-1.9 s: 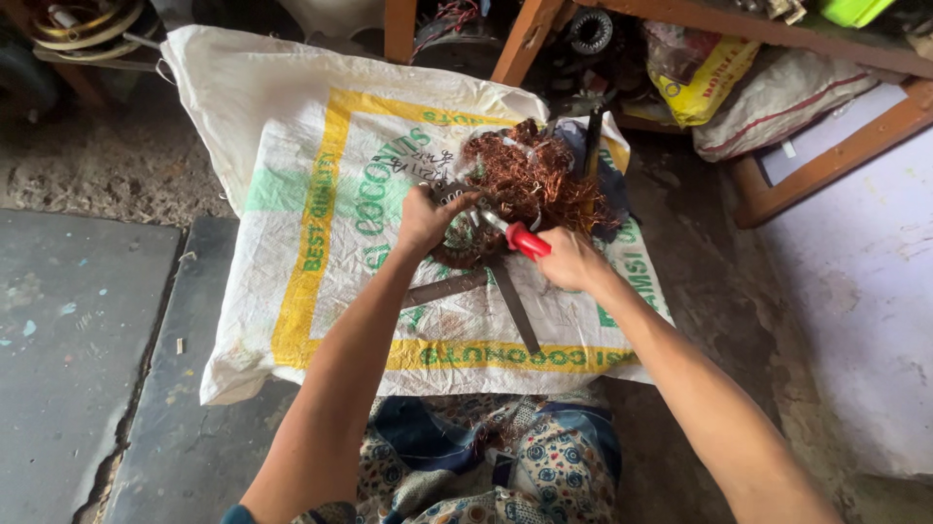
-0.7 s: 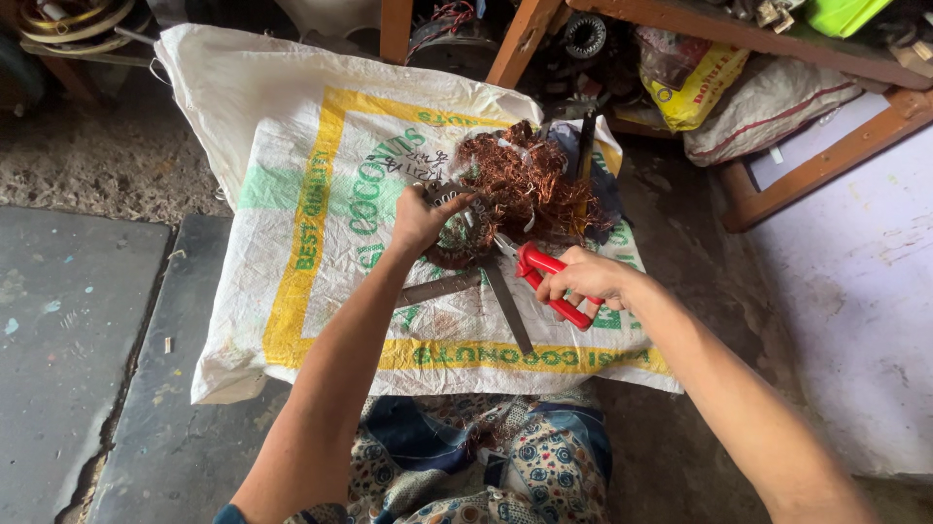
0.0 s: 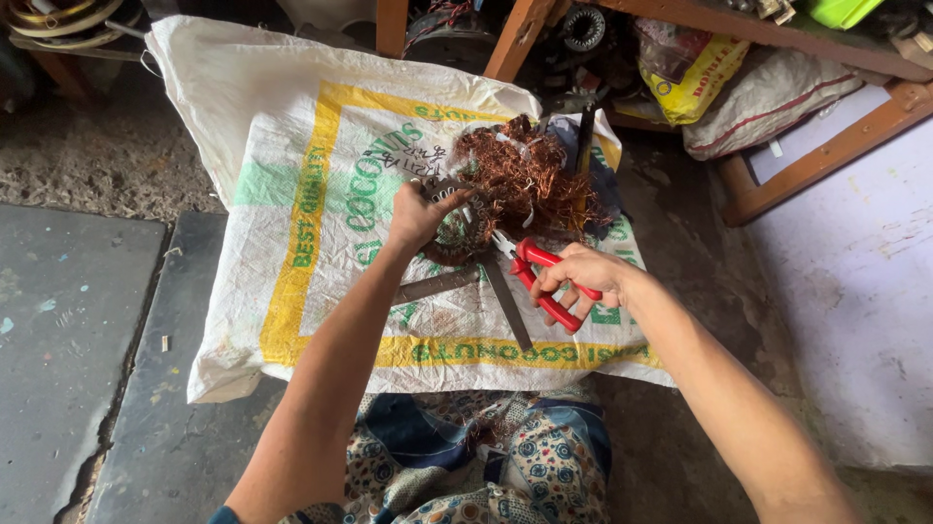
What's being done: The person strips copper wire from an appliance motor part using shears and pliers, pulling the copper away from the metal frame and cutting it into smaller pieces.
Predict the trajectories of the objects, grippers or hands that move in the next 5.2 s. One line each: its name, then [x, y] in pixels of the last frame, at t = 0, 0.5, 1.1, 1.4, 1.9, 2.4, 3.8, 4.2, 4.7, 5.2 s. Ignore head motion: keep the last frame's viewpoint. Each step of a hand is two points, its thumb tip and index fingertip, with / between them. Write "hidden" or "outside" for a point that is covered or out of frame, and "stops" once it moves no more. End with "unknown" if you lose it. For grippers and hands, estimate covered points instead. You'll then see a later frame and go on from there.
left hand: [467, 198]/[443, 200] [469, 199]/[456, 207] [469, 195]/[452, 194] [467, 194]/[448, 200] [461, 197]/[421, 194] [460, 194]/[444, 202] [464, 199]/[440, 203] [465, 205]/[444, 207] [461, 202]/[445, 201] [466, 204]/[457, 207]
right hand: [547, 284]/[537, 293] [555, 283]/[543, 290] [545, 292]/[543, 294] [557, 288]/[560, 286] [552, 287]/[552, 286] [539, 301]/[536, 283] [550, 290]/[550, 289] [538, 308]/[531, 306] [544, 299]/[541, 270] [551, 288]/[554, 278]

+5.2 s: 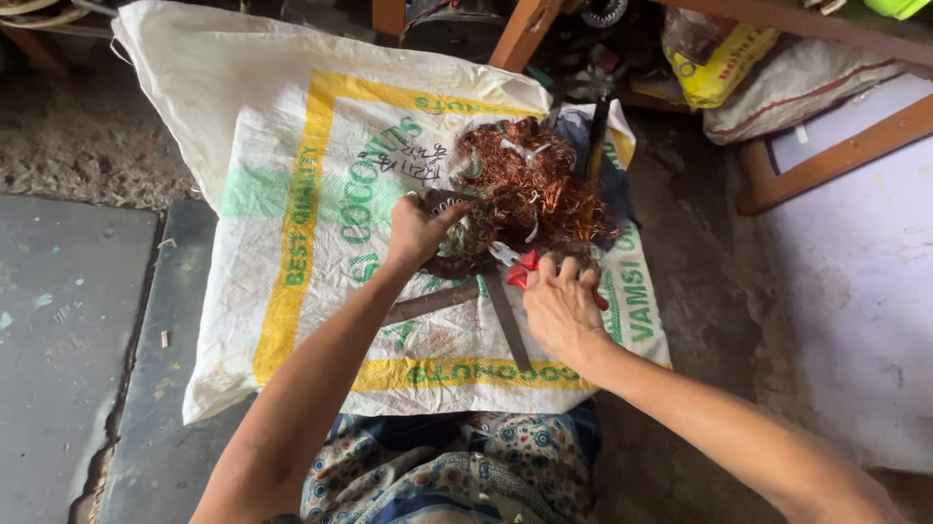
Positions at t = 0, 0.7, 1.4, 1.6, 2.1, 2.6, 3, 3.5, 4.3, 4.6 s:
red-handled cutting pliers: [531, 271] [544, 287] [517, 286] [528, 279] [524, 283] [535, 270] [538, 273] [540, 283] [553, 262] [554, 248]
left hand: [468, 207]/[459, 208] [472, 209]/[462, 211] [465, 203]/[436, 200] [464, 211]/[444, 223] [465, 206]/[438, 211] [467, 206]/[444, 215] [469, 206]/[445, 213] stops
right hand: [555, 298]/[558, 285] [558, 314]/[547, 315] [534, 321]/[528, 297] [543, 315]/[540, 297] [552, 307]/[543, 299] [527, 286]/[541, 278] [517, 308]/[538, 287] [521, 307]/[540, 296] [583, 271]/[579, 265] [576, 261]/[583, 252]

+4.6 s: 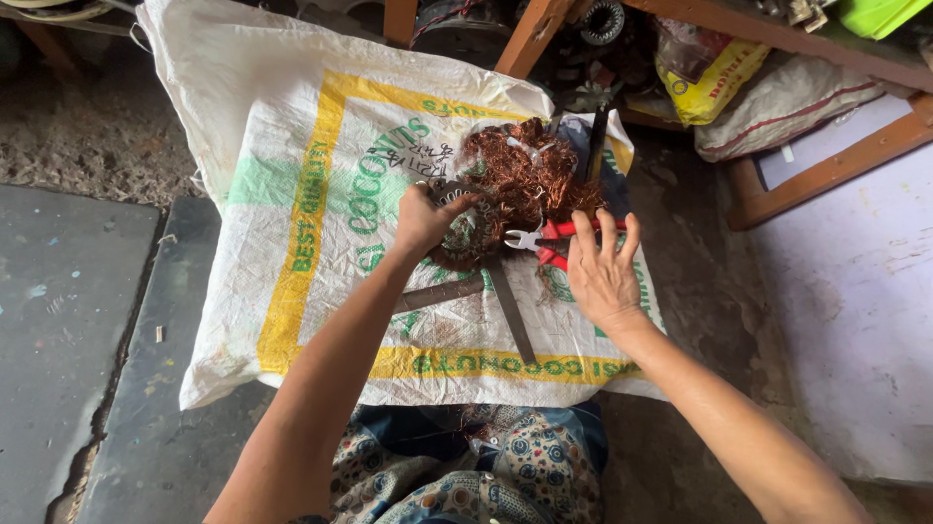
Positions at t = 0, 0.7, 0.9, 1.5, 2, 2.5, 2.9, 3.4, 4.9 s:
round motor stator with copper windings: [462, 227] [460, 228] [463, 227] [463, 227] [464, 227] [486, 227] [486, 226] [470, 220] [454, 224]
red-handled cutting pliers: [558, 245] [542, 244] [544, 253] [540, 278] [544, 277] [529, 268] [547, 270] [539, 249] [574, 283]
left hand: [473, 199]/[449, 204] [474, 200]/[459, 202] [474, 200]/[455, 209] [475, 202]/[453, 206] [477, 203]/[456, 206] [508, 211]/[491, 199] [506, 207]/[478, 205] [485, 196]/[473, 200] [469, 195]/[445, 197]
right hand: [580, 258]/[587, 249] [575, 253]/[580, 238] [576, 274]/[570, 266] [570, 310]/[564, 298] [558, 296]/[559, 286] [553, 254]/[556, 255] [551, 278]/[584, 260] [550, 254]/[554, 252] [567, 270]/[566, 257]

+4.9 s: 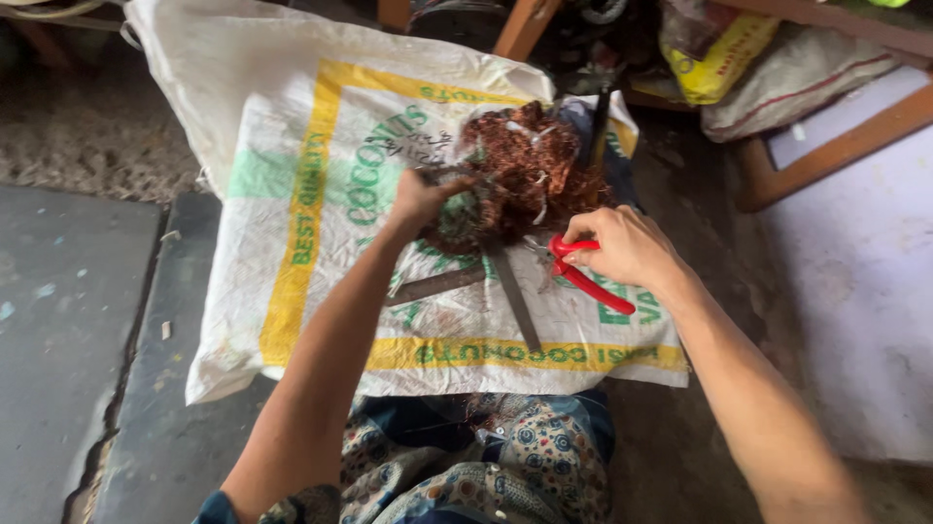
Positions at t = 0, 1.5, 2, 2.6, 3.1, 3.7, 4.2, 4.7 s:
round motor stator with copper windings: [456, 214] [451, 215] [455, 214] [452, 217] [451, 218] [460, 216] [467, 216] [502, 213]
red-handled cutting pliers: [577, 266] [609, 270] stops
flat metal file with pointed tang: [515, 300] [559, 243] [598, 243] [576, 249] [535, 245] [543, 249] [557, 264] [545, 277]
left hand: [471, 184]/[448, 188] [458, 181]/[449, 188] [458, 179]/[439, 189] [461, 181]/[440, 194] [463, 187]/[440, 185] [481, 198]/[447, 191] [487, 189]/[470, 190] [536, 189]/[493, 201]
right hand: [571, 259]/[570, 246] [576, 260]/[587, 253] [640, 278]/[652, 253] [611, 282]/[624, 259] [577, 276]/[584, 267] [573, 268]/[591, 281] [583, 292]/[595, 303] [566, 277]/[585, 285]

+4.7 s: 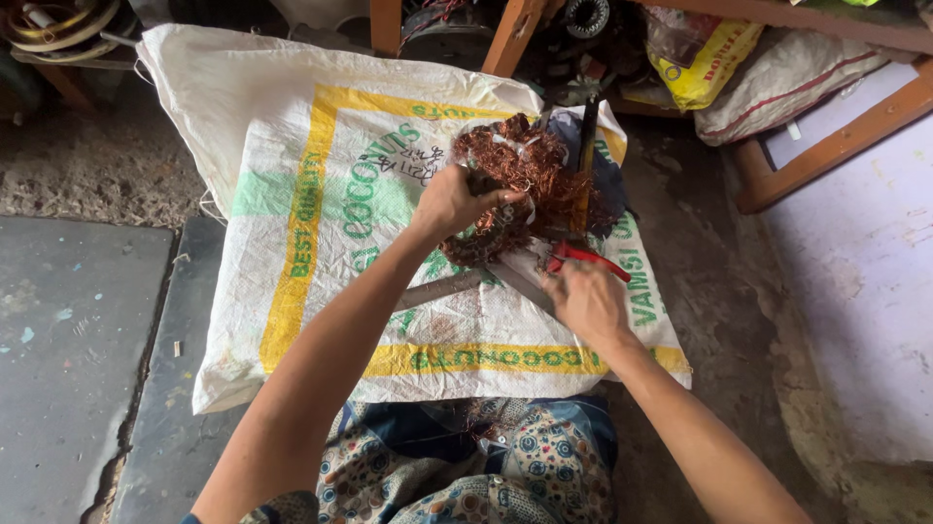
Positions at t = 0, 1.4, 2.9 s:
round motor stator with copper windings: [481, 223] [453, 224] [442, 223]
red-handled cutting pliers: [574, 258] [535, 266] [492, 294]
left hand: [513, 197]/[472, 212] [490, 203]/[442, 216] [473, 195]/[432, 207]
right hand: [550, 283]/[571, 290] [560, 286]/[541, 251] [491, 297]/[497, 293]

